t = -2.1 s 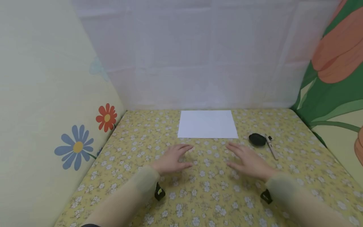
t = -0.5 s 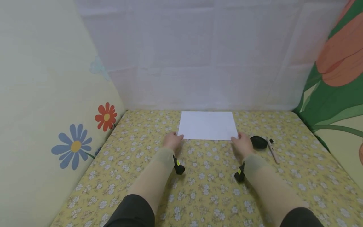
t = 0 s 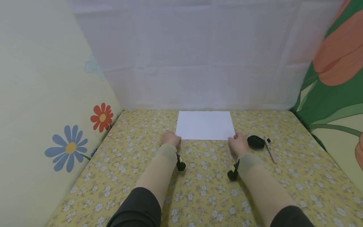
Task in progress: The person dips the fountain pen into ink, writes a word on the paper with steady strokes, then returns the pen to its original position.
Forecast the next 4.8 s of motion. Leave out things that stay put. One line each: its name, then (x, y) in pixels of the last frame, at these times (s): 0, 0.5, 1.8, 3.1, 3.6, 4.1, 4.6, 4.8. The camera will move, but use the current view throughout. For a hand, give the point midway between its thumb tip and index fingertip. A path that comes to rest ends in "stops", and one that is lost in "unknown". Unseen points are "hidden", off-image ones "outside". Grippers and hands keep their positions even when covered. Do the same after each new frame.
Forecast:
white sheet of paper: (205, 125) (205, 125) (203, 128) (205, 143) (207, 148) (208, 150) stops
left hand: (171, 140) (172, 139) (167, 137) (167, 152) (168, 161) (165, 165) (165, 168) (167, 167)
right hand: (228, 134) (228, 136) (228, 136) (232, 151) (235, 157) (236, 163) stops

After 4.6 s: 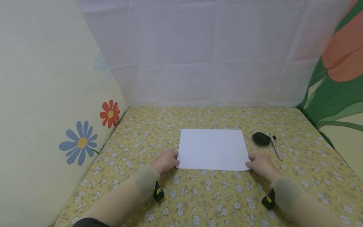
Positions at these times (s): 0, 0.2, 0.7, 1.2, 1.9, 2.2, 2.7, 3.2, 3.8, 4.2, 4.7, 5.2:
left hand: (170, 163) (172, 162) (183, 156) (186, 157) stops
right hand: (242, 161) (242, 161) (241, 157) (248, 149) (263, 142) (269, 141) (270, 145) (270, 147) (270, 146) (269, 142) (265, 141) (263, 143)

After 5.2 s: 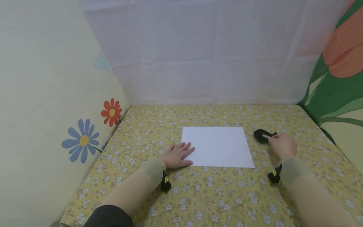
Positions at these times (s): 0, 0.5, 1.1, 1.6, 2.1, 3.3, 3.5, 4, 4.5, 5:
pink fountain pen: (275, 139) (274, 139) (274, 139) (275, 137) (264, 137) (232, 137) (231, 137) (228, 137) (222, 137) (219, 138)
right hand: (264, 140) (264, 141) (264, 140) (265, 136) (248, 133) (221, 133) (220, 133) (214, 134) (208, 135) (205, 140)

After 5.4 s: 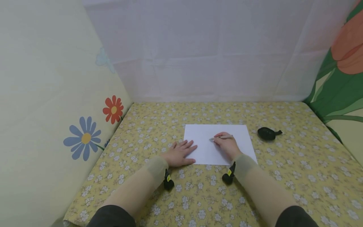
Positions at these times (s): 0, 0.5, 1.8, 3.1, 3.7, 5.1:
pink fountain pen: (222, 137) (222, 138) (227, 138) (233, 138) (236, 137) (226, 135)
right hand: (207, 139) (207, 139) (213, 139) (219, 139) (221, 136) (212, 135)

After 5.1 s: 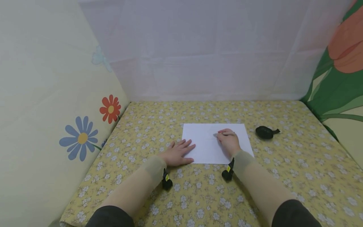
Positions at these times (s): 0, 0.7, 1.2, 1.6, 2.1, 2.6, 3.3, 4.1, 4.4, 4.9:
pink fountain pen: (225, 134) (224, 134) (224, 135) (225, 135) (224, 137) (224, 138) (222, 141) (222, 141) (222, 140) (228, 138)
right hand: (210, 134) (210, 135) (210, 136) (211, 137) (210, 138) (210, 140) (207, 143) (207, 143) (207, 142) (212, 138)

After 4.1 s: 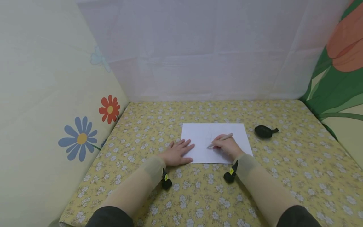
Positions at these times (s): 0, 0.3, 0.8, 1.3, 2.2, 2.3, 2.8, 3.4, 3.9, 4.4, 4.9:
pink fountain pen: (221, 141) (221, 140) (227, 137) (227, 139) (227, 139) (227, 139) (229, 140) (232, 141) stops
right hand: (206, 143) (206, 142) (211, 137) (211, 139) (211, 140) (212, 140) (214, 142) (217, 143) (219, 143) stops

